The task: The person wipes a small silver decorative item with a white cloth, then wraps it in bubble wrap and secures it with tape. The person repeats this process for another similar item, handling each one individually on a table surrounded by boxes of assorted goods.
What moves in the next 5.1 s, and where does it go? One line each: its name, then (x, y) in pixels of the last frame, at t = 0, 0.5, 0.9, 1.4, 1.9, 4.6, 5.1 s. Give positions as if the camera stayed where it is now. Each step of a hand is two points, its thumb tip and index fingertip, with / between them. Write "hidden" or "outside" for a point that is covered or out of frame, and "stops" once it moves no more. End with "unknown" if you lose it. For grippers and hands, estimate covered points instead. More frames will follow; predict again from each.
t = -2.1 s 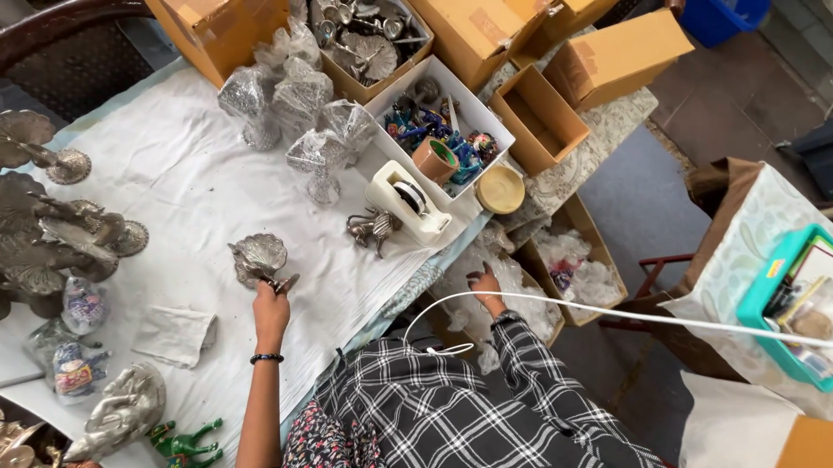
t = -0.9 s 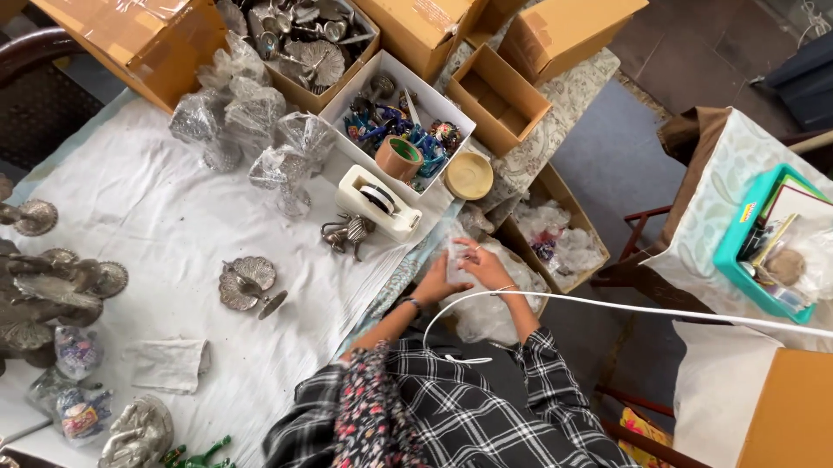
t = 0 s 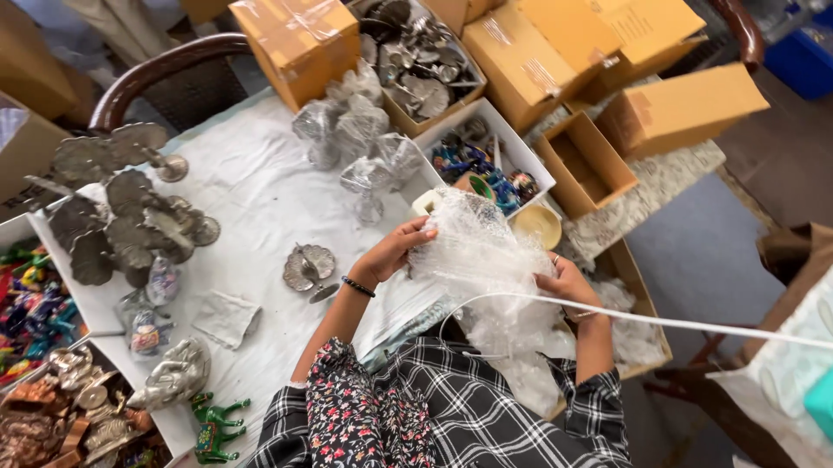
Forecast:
bundle of clear plastic wrap: (488, 279) (368, 197) (350, 135) (299, 183) (354, 135) hidden hidden
clear bubble wrap sheet: hidden hidden hidden hidden (228, 203) (119, 252) (263, 245)
left hand: (433, 231)/(443, 221) (311, 218)/(301, 206) (310, 205)/(307, 190) (226, 225)/(207, 203) (129, 227)/(139, 214) (178, 266)/(172, 264) (289, 247)/(288, 243)
right hand: (533, 274)/(533, 254) (410, 218)/(420, 214) (354, 256)/(367, 217) (361, 180)/(353, 162) (375, 193)/(373, 178) unknown

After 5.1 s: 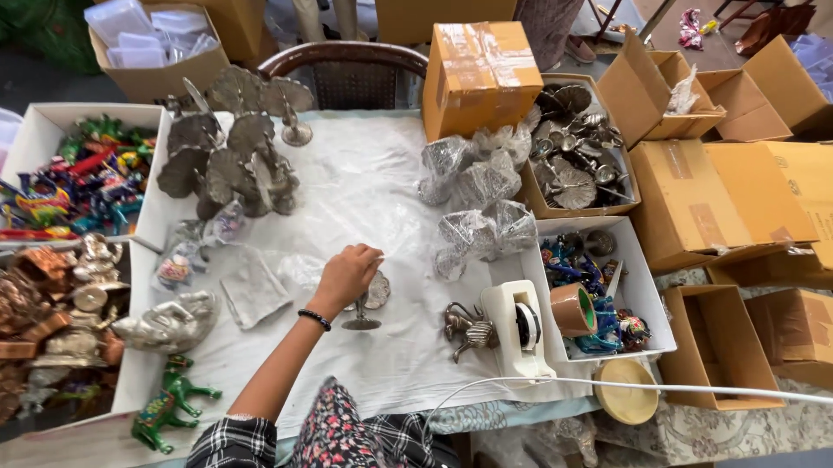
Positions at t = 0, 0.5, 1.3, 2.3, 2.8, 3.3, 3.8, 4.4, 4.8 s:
silver peacock figurine: (371, 296) (371, 296) (358, 302) (321, 389) (310, 378) stops
clear bubble wrap sheet: (358, 247) (353, 247) (359, 258) (370, 286) (342, 277) (367, 249) (370, 262) (336, 254) (319, 255)
left hand: (379, 262)/(380, 258) (377, 285)/(376, 275) (335, 269)/(337, 259) (352, 308)/(352, 302) (280, 258)/(281, 259) (349, 255)/(339, 240) (341, 243)/(339, 238) (332, 254)/(330, 252) (297, 215)/(303, 223)

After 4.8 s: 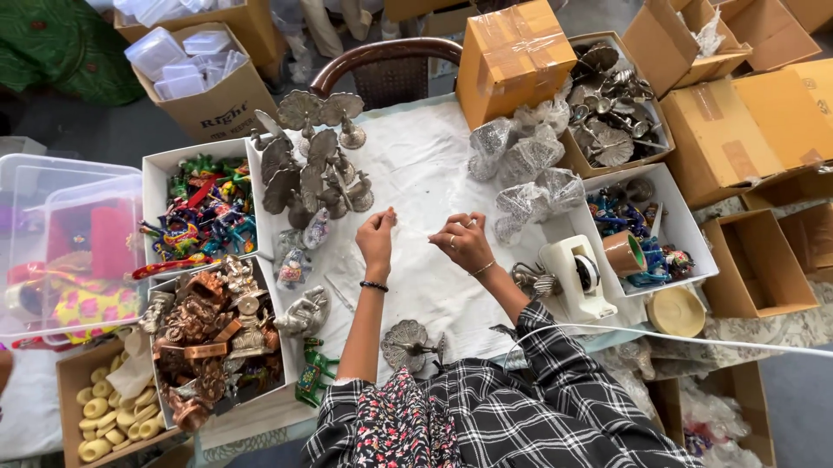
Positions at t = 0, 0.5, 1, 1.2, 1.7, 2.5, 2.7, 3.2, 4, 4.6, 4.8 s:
clear bubble wrap sheet: (419, 241) (425, 227) (418, 250) (421, 247) (431, 249) (437, 237) (439, 236) (443, 234) (417, 252) (419, 259) (412, 274)
left hand: (391, 209)/(394, 214) (426, 271)/(417, 243) (415, 302)/(412, 292) (425, 276)/(422, 269) (414, 234)/(417, 230) (405, 222)/(407, 216) (402, 218)/(404, 214) (444, 248)/(449, 226) (396, 290)/(388, 262) (407, 312)/(406, 284) (381, 320)/(386, 314)
right hand: (431, 243)/(432, 241) (457, 252)/(457, 252) (445, 280)/(446, 275) (436, 287)/(431, 262) (420, 272)/(422, 244) (421, 274)/(423, 246) (422, 275)/(423, 247) (423, 277)/(428, 252) (425, 277)/(429, 248) (422, 306)/(409, 275) (420, 317)/(414, 282)

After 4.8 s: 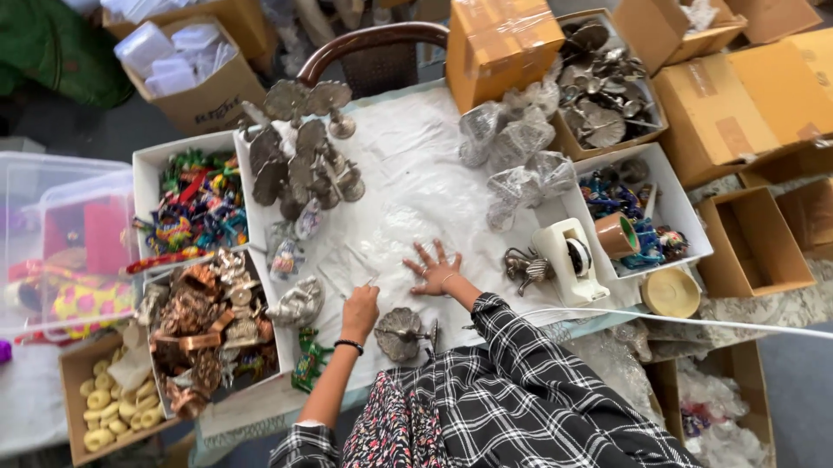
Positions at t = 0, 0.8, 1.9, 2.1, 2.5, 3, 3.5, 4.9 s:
clear bubble wrap sheet: (401, 254) (410, 239) (416, 238) (416, 238) (396, 251) (425, 246) (418, 240) (412, 215)
left hand: (371, 299)/(376, 293) (414, 270)/(419, 277) unknown
right hand: (409, 296)/(403, 261) (412, 293)/(407, 258) (407, 298)/(404, 262) (408, 298)/(404, 261) (411, 262)/(402, 257) (467, 225)/(450, 223) (468, 239)/(475, 226) (406, 192)/(403, 183)

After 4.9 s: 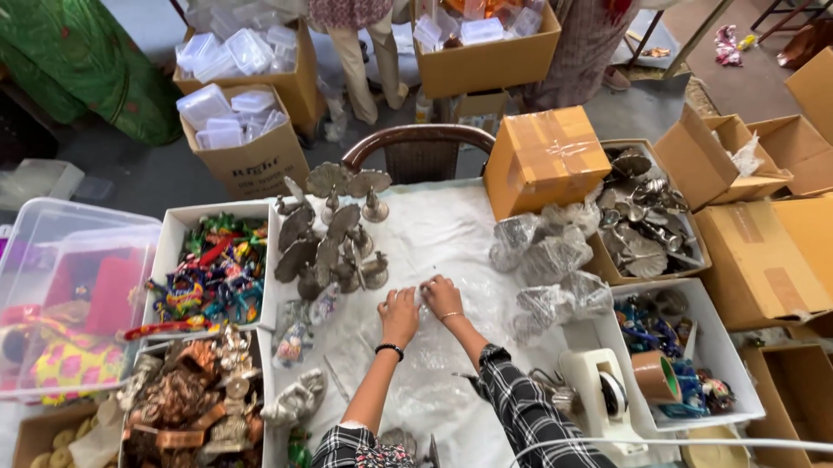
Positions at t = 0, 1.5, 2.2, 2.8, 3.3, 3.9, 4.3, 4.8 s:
silver peacock figurine: (401, 446) (401, 446) (426, 467) (433, 388) (448, 332) (452, 338) (448, 335) (451, 331)
clear bubble wrap sheet: (427, 325) (437, 360) (437, 360) (437, 360) (437, 360) (442, 360) (440, 352) (426, 354)
left hand: (416, 306)/(412, 288) (428, 414)/(428, 382) (412, 467)/(417, 445) (418, 370)/(434, 372) (445, 348)/(442, 344) stops
right hand: (423, 296)/(421, 286) (468, 369)/(474, 341) (465, 375)/(471, 343) (482, 378)/(478, 379) (461, 366)/(468, 358) (509, 359)/(518, 341) (497, 352)/(506, 357) (459, 379)/(458, 369)

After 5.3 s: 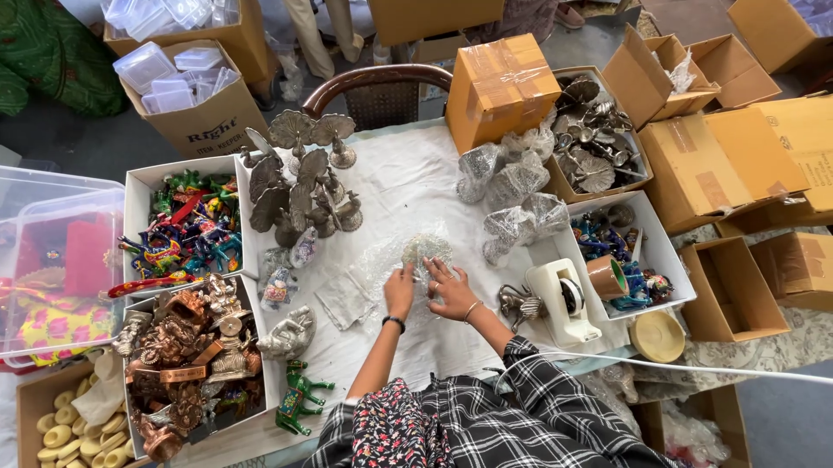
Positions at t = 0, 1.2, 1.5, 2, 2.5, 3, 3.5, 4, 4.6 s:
silver peacock figurine: (427, 257) (429, 258) (431, 261) (421, 265) (418, 261) (421, 259) (418, 262) (425, 283) (424, 312)
clear bubble wrap sheet: (406, 256) (422, 266) (419, 268) (408, 272) (417, 260) (422, 266) (421, 267) (432, 290) (433, 316)
small folded white cloth: (346, 298) (387, 264) (389, 246) (374, 255) stops
left hand: (410, 265)/(406, 274) (420, 284)/(407, 262) (408, 295)/(376, 253) (393, 286)/(394, 282) (426, 278)/(420, 256) (423, 280)/(422, 253) (436, 289)/(430, 261) (466, 342)/(462, 322) (411, 301)/(399, 276)
right hand: (431, 307)/(436, 299) (429, 308)/(434, 299) (431, 306)/(436, 298) (423, 312)/(426, 305) (426, 315)/(426, 296) (436, 258)/(443, 256) (426, 256)/(438, 264) (423, 281)/(429, 274) (428, 307)/(433, 296)

